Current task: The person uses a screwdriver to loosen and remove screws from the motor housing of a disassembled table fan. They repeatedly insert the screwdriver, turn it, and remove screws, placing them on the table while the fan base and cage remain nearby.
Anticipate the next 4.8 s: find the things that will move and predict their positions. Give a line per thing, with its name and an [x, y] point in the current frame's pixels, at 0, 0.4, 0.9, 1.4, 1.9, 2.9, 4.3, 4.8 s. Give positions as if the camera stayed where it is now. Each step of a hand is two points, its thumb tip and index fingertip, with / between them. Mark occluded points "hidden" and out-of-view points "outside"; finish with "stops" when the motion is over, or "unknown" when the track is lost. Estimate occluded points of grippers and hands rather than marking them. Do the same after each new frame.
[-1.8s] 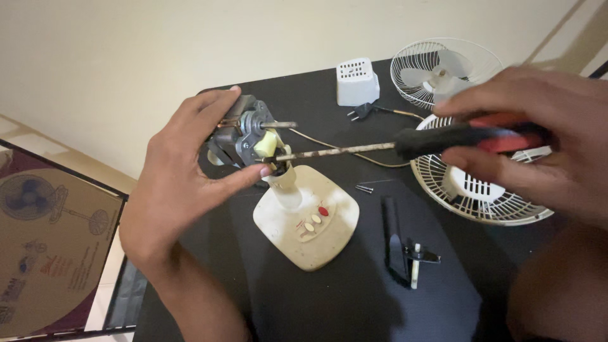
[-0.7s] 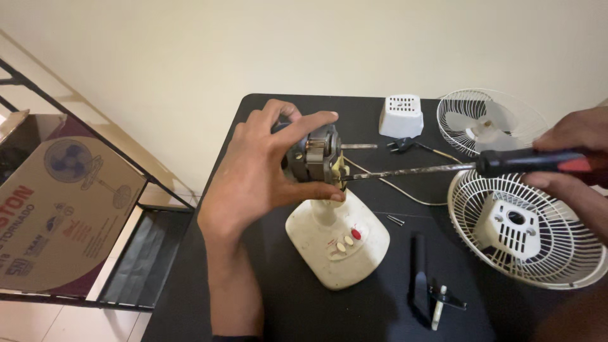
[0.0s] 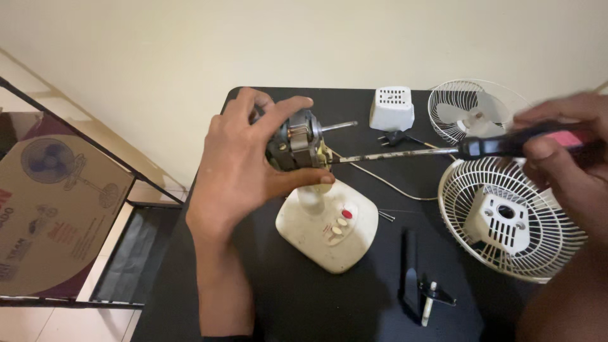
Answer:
black and red screwdriver: [465, 149] [456, 131] [452, 134] [455, 142] [455, 128] [450, 122] [448, 129] [448, 131]
left hand: [331, 183]/[305, 103] [333, 179]/[300, 103] [326, 177]/[305, 95] [326, 173]/[306, 95] [325, 171]/[308, 95] [330, 167]/[308, 88] stops
right hand: [518, 153]/[530, 139] [510, 123]/[515, 98] [506, 137]/[514, 100] [505, 149]/[509, 116] [527, 127]/[520, 108] [490, 124]/[495, 101] [482, 144]/[495, 132] [487, 144]/[497, 115]

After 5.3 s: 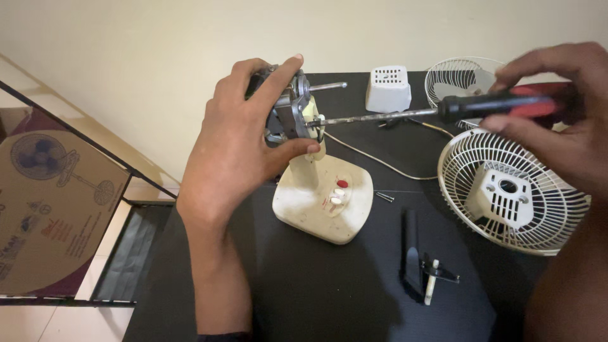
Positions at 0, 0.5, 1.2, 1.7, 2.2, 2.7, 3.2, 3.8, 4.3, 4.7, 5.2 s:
black and red screwdriver: [447, 109] [448, 118] [448, 121] [442, 125] [439, 135] [436, 136] [430, 141] [450, 135] [444, 128] stops
left hand: [319, 153]/[299, 60] [319, 154]/[302, 62] [318, 154]/[301, 59] [317, 154]/[297, 59] [316, 153]/[299, 55] [310, 155]/[300, 63] [310, 158]/[298, 66] [320, 150]/[305, 60] [303, 134]/[300, 80] stops
right hand: [489, 111]/[510, 56] [504, 106]/[507, 66] [478, 134]/[496, 97] [466, 141]/[479, 112] [471, 144]/[475, 120] [455, 153]/[459, 132] [442, 157]/[455, 142] [470, 153]/[479, 145] [460, 141]/[466, 137] [453, 145]/[456, 133] [461, 140]/[457, 129]

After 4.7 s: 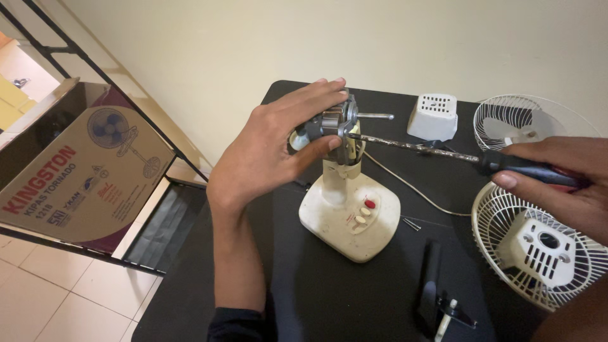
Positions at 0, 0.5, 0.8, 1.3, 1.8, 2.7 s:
black and red screwdriver: [481, 161] [483, 160] [485, 160] [485, 160] [489, 144] [482, 164]
left hand: [342, 147]/[346, 97] [343, 144]/[346, 98] [341, 144]/[346, 97] [343, 145]/[348, 98] [340, 140]/[349, 94] [330, 136]/[347, 93]
right hand: [494, 181]/[499, 169] [503, 178]/[500, 165] [506, 179]/[503, 166] [503, 182]/[506, 168] [509, 175]/[511, 129] [491, 186]/[499, 186]

